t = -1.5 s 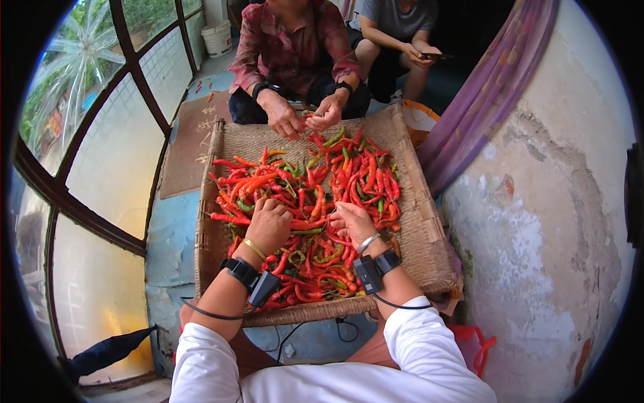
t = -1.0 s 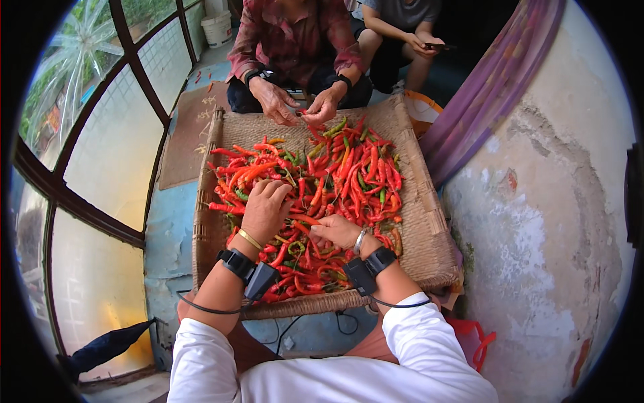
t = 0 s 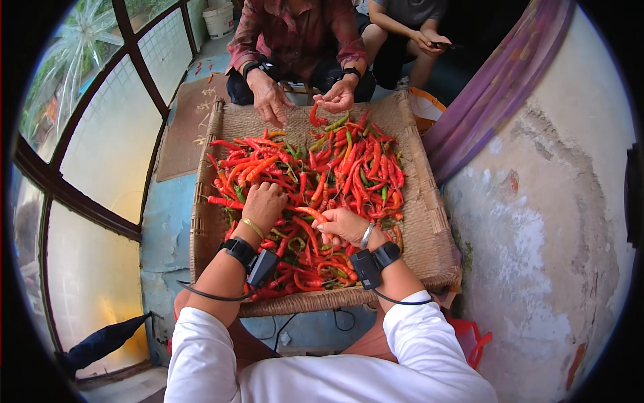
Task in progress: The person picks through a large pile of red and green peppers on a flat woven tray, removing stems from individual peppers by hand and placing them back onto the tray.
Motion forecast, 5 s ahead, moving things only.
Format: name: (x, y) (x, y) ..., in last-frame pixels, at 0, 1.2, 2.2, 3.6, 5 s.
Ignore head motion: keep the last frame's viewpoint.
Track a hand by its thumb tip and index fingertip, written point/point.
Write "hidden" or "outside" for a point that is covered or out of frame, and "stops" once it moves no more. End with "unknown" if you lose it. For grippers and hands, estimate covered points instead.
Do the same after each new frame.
left hand: (279, 203)/(280, 199) (314, 207)/(313, 203) (319, 206)/(321, 199) (318, 216)/(313, 220) (316, 221)/(309, 217)
right hand: (320, 223)/(318, 227) (326, 206)/(320, 204) (321, 210)/(322, 206) (327, 205)/(323, 209) (331, 205)/(330, 209)

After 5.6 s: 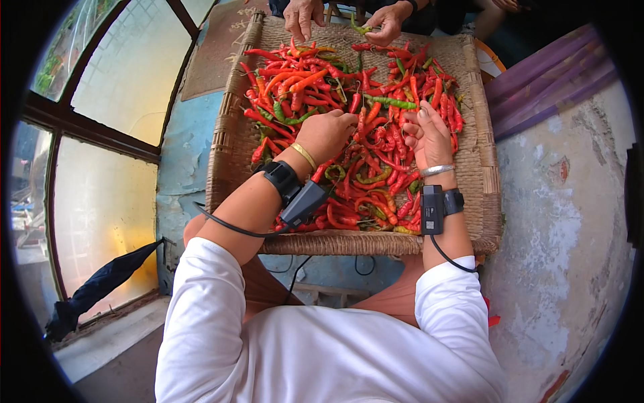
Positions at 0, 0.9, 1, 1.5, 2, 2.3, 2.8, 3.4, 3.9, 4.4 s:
long red pepper: hidden hidden hidden hidden (359, 135) (388, 76) hidden hidden hidden hidden
red pepper: hidden hidden hidden hidden hidden hidden (355, 134) (387, 129) hidden hidden
green pepper: hidden hidden hidden hidden hidden hidden (343, 134) (329, 114) (354, 137) (394, 105)
left hand: (355, 132)/(356, 120) (332, 122)/(334, 118) (306, 118)/(308, 117) (312, 128)/(309, 124) (349, 145)/(350, 135) (338, 106)/(339, 99) (338, 98)/(344, 103) (322, 90)/(329, 93) (348, 119)/(354, 119) (320, 139)/(328, 127)
right hand: (419, 112)/(416, 106) (401, 116)/(394, 113) (424, 110)/(415, 106) (381, 128)/(374, 125) (365, 141)/(359, 130) (418, 112)/(415, 102) (361, 147)/(356, 150) (392, 128)/(387, 132) (356, 148)/(349, 137) (408, 120)/(399, 117)

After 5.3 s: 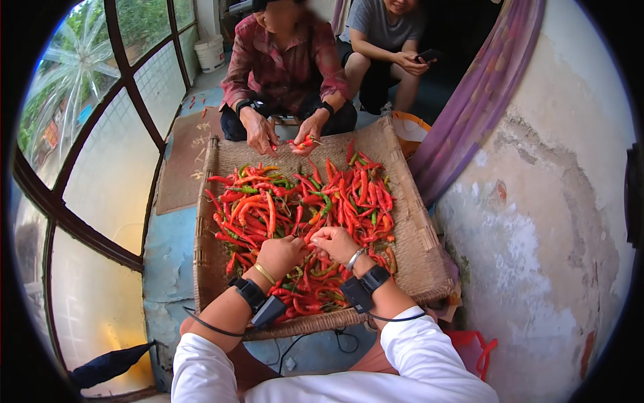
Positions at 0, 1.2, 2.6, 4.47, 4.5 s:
left hand: (303, 254)/(298, 244) (267, 274)/(265, 260) (282, 277)/(279, 271) (277, 228)/(283, 219) (278, 228)/(285, 219)
right hand: (315, 238)/(312, 240) (312, 253)/(310, 259) (289, 271)/(290, 259) (311, 240)/(305, 241) (311, 240)/(305, 241)

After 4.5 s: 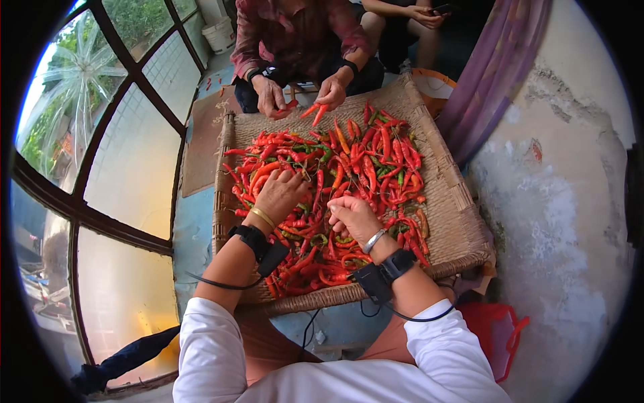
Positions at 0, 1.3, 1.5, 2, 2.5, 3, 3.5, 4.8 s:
long orange-red pepper: hidden (311, 213) (322, 225) (342, 199) hidden hidden hidden hidden
curved red pepper: hidden hidden hidden hidden (304, 220) (334, 213) hidden hidden
left hand: (299, 195)/(305, 184) (312, 220)/(312, 228) (322, 231)/(323, 238) (290, 209)/(287, 204) (298, 221)/(297, 214) (278, 199)/(280, 191) (296, 208)/(296, 201) (305, 225)/(306, 219)
right hand: (333, 205)/(328, 206) (347, 193)/(349, 184) (327, 215)/(324, 211) (363, 187)/(361, 184) (339, 204)/(337, 199) (338, 218)/(342, 220) (335, 207)/(332, 208) (330, 211)/(328, 211)

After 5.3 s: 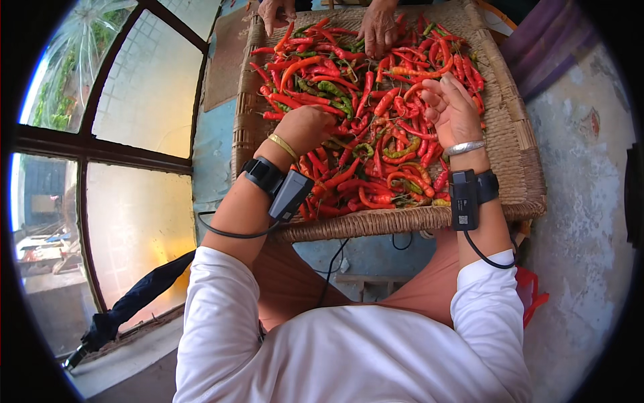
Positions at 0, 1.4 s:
left hand: (328, 133)/(331, 125) (361, 153)/(361, 142)
right hand: (438, 82)/(432, 79) (372, 130)/(374, 141)

